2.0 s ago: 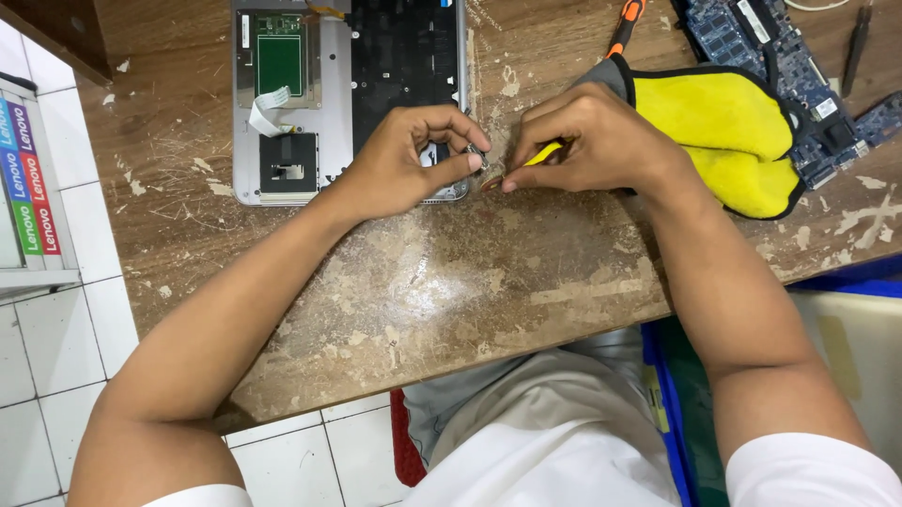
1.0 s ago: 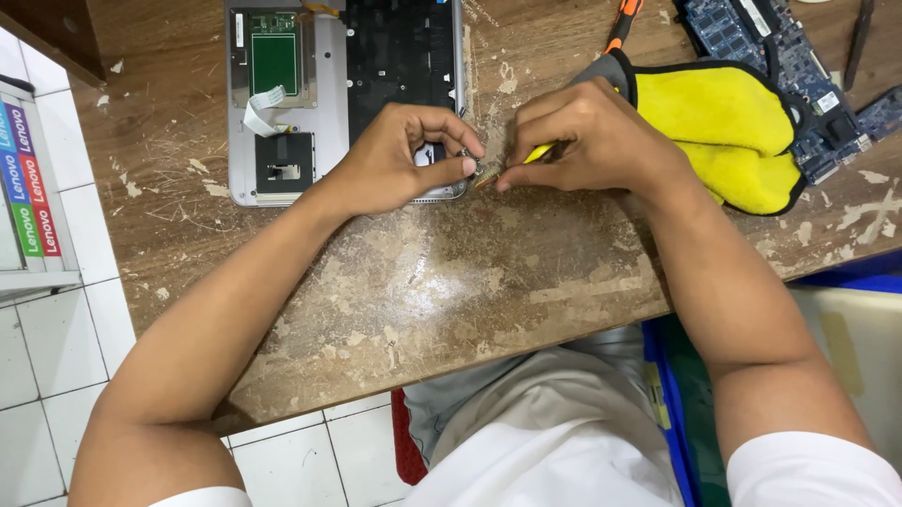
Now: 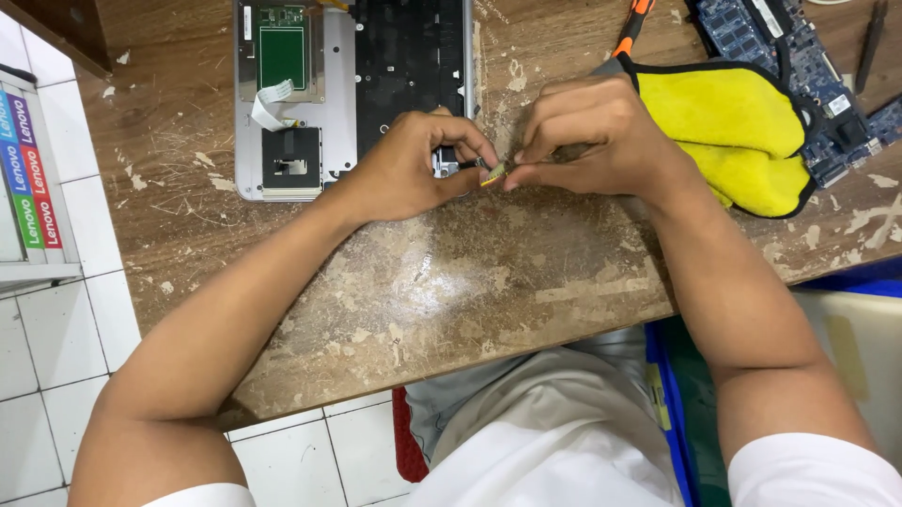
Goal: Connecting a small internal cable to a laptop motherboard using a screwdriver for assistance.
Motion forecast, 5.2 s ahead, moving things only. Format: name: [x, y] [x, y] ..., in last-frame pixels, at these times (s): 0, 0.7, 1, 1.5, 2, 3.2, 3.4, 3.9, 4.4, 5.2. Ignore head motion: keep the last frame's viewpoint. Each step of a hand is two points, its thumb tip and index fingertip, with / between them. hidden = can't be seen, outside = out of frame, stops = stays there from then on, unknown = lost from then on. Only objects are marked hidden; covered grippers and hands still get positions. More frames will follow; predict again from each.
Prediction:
small yellow-handled tool: [516, 163] [506, 139] [499, 148] [476, 150] [492, 143] [482, 147] [479, 148] [491, 140] [497, 133] [496, 141]
small black cable connector: [482, 166] [481, 145] [480, 145] [481, 160] [482, 149] [483, 157] [484, 158] [483, 153] [480, 148] [479, 145]
left hand: [487, 180]/[498, 169] [488, 165]/[472, 129] [488, 165]/[463, 126] stops
right hand: [499, 191]/[534, 173] [512, 139]/[523, 141] [504, 154]/[519, 154] [483, 158]/[497, 154] [495, 149]/[518, 153] [486, 156]/[506, 155] [484, 154]/[503, 156] [494, 141]/[513, 147] [503, 137]/[520, 141] [499, 144]/[519, 150]

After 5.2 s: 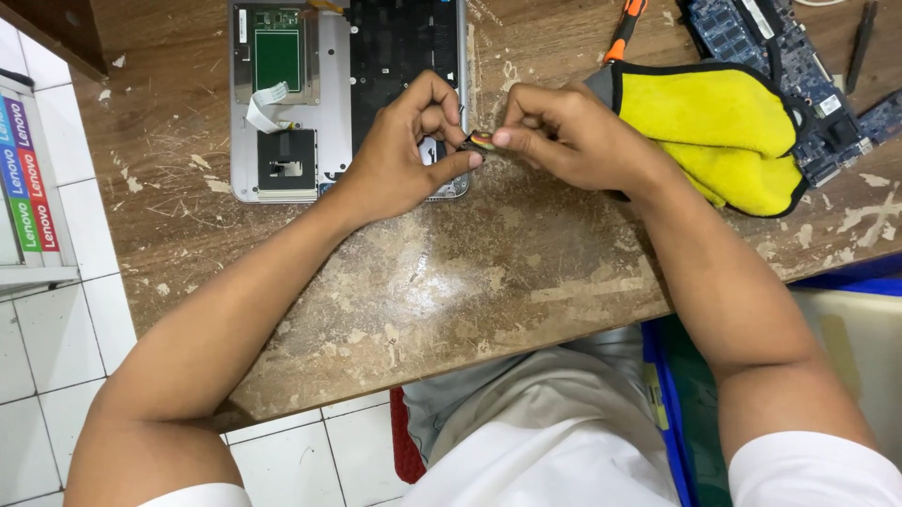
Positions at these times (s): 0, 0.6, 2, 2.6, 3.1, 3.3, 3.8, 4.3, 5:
small yellow-handled tool: [490, 141] [489, 135] [488, 147] [489, 139] [491, 148] [497, 132] [531, 128] [526, 138] [534, 132]

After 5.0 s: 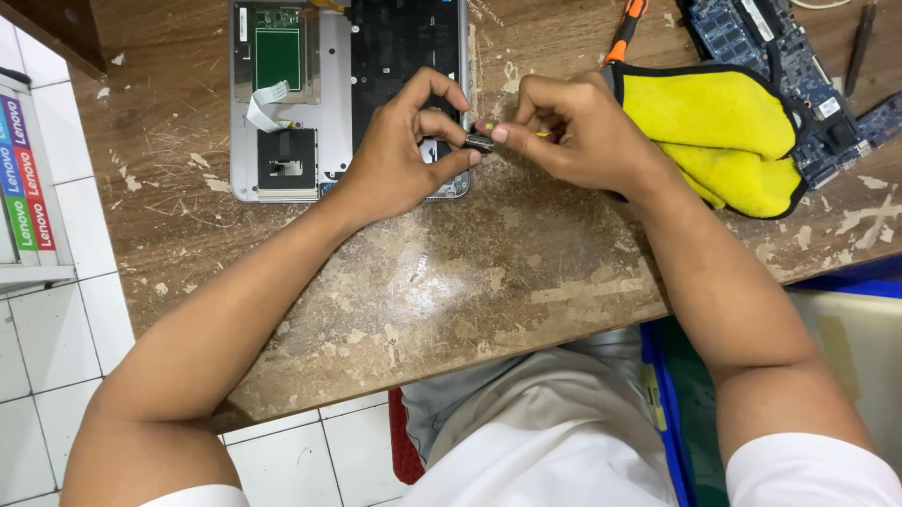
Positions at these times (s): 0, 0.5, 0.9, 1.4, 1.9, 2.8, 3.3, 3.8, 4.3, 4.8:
small yellow-handled tool: [536, 132] [529, 141] [535, 134] [538, 135] [539, 141] [540, 132] [545, 125] [523, 130] [519, 122] [526, 118]
left hand: [481, 161]/[466, 113] [481, 159]/[466, 111] [480, 154]/[465, 110] [482, 151]/[474, 137] [479, 153]/[472, 138] [481, 151]/[469, 139] [482, 151]/[471, 138] [481, 155]/[480, 138] [482, 157]/[470, 91] [478, 159]/[472, 98]
right hand: [493, 138]/[518, 143] [490, 149]/[516, 153] [493, 140]/[522, 144] [498, 142]/[529, 146] [502, 151]/[530, 152] [499, 139]/[525, 145] [504, 128]/[539, 135] [483, 144]/[489, 127] [477, 140]/[483, 135] [483, 135]/[484, 126]

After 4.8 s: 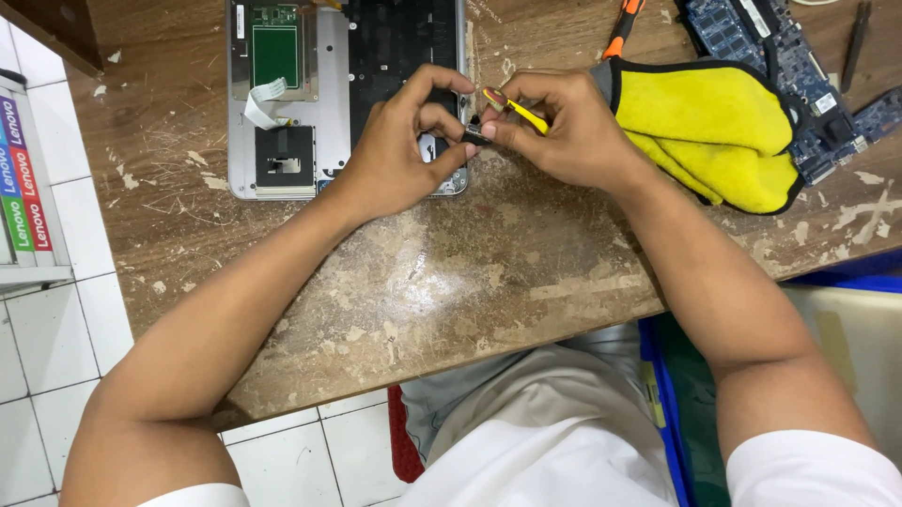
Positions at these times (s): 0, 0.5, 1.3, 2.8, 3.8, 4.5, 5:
small yellow-handled tool: [524, 114] [523, 120] [516, 120] [506, 136] [515, 142] stops
left hand: [476, 155]/[471, 94] [478, 157]/[468, 86] [480, 149]/[455, 78] [477, 151]/[457, 87] [475, 151]/[457, 88] [475, 150]/[456, 88] [477, 153]/[458, 96]
right hand: [481, 131]/[482, 122] [477, 140]/[480, 128] [472, 137]/[478, 130] [472, 147]/[495, 149] [487, 149]/[513, 150] [498, 155]/[519, 155] [464, 148]/[490, 149]

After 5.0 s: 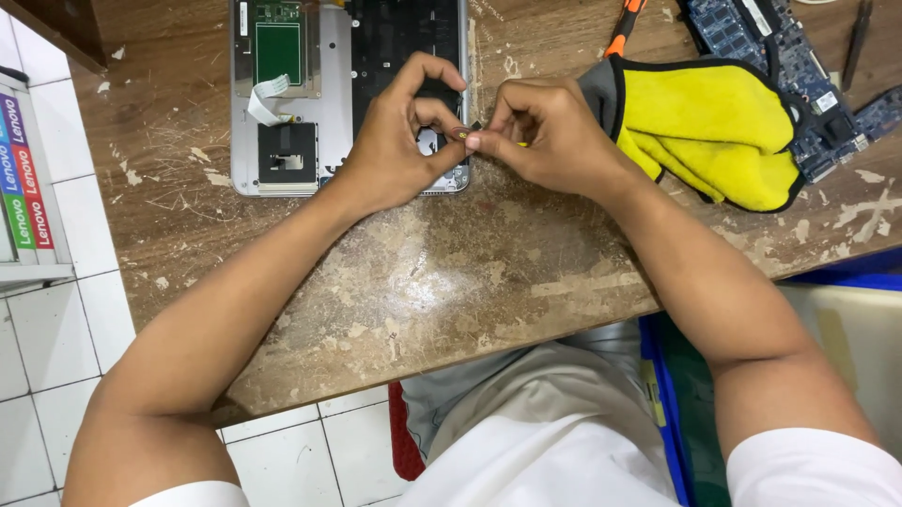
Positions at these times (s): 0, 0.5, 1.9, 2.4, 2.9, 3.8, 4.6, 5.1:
small yellow-handled tool: [513, 139] [512, 130] [514, 133] [519, 136] [524, 130] [540, 122] [544, 123] [535, 142]
left hand: [479, 149]/[461, 92] [477, 152]/[463, 90] [471, 147]/[464, 91] [474, 147]/[462, 85] [479, 146]/[469, 95] [474, 137]/[470, 125] stops
right hand: [467, 144]/[493, 146] [466, 123]/[497, 128] [470, 129]/[503, 136] [470, 140]/[500, 142] [478, 130]/[507, 132] [493, 122]/[528, 125] [500, 125]/[531, 123] [499, 163]/[508, 148]

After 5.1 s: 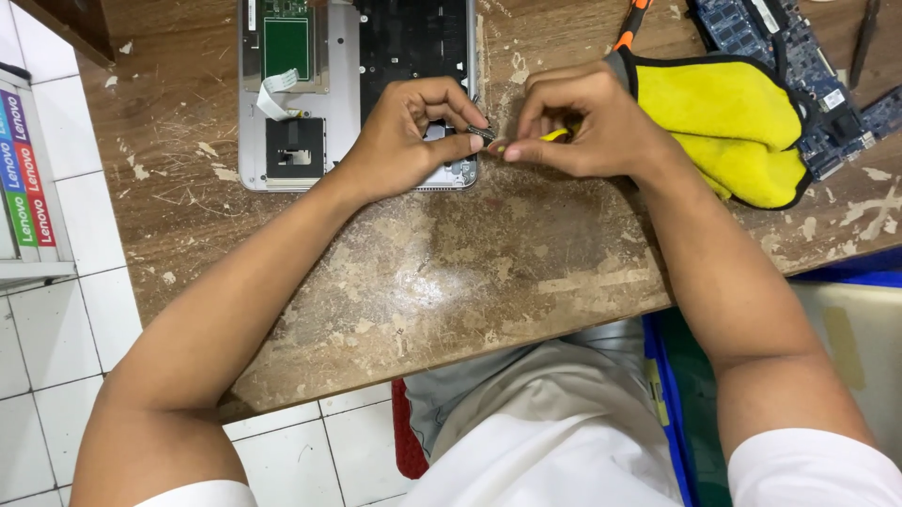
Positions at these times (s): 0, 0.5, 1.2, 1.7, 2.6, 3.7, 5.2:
small yellow-handled tool: [544, 138] [539, 144] [531, 146] [549, 139] [539, 137] [505, 116] [538, 132]
small black cable connector: [482, 132] [482, 138] [482, 140] [483, 141] [487, 141] [485, 157] [485, 159]
left hand: [485, 144]/[482, 127] [486, 148]/[483, 131] [481, 150]/[479, 135] [485, 151]/[481, 137] [488, 149]/[485, 136] [486, 173]/[495, 101] [480, 177]/[496, 107]
right hand: [508, 159]/[517, 144] [496, 170]/[511, 154] [485, 172]/[503, 155] [505, 163]/[534, 148] [490, 153]/[518, 143] [492, 122]/[514, 120] [502, 148]/[508, 141]

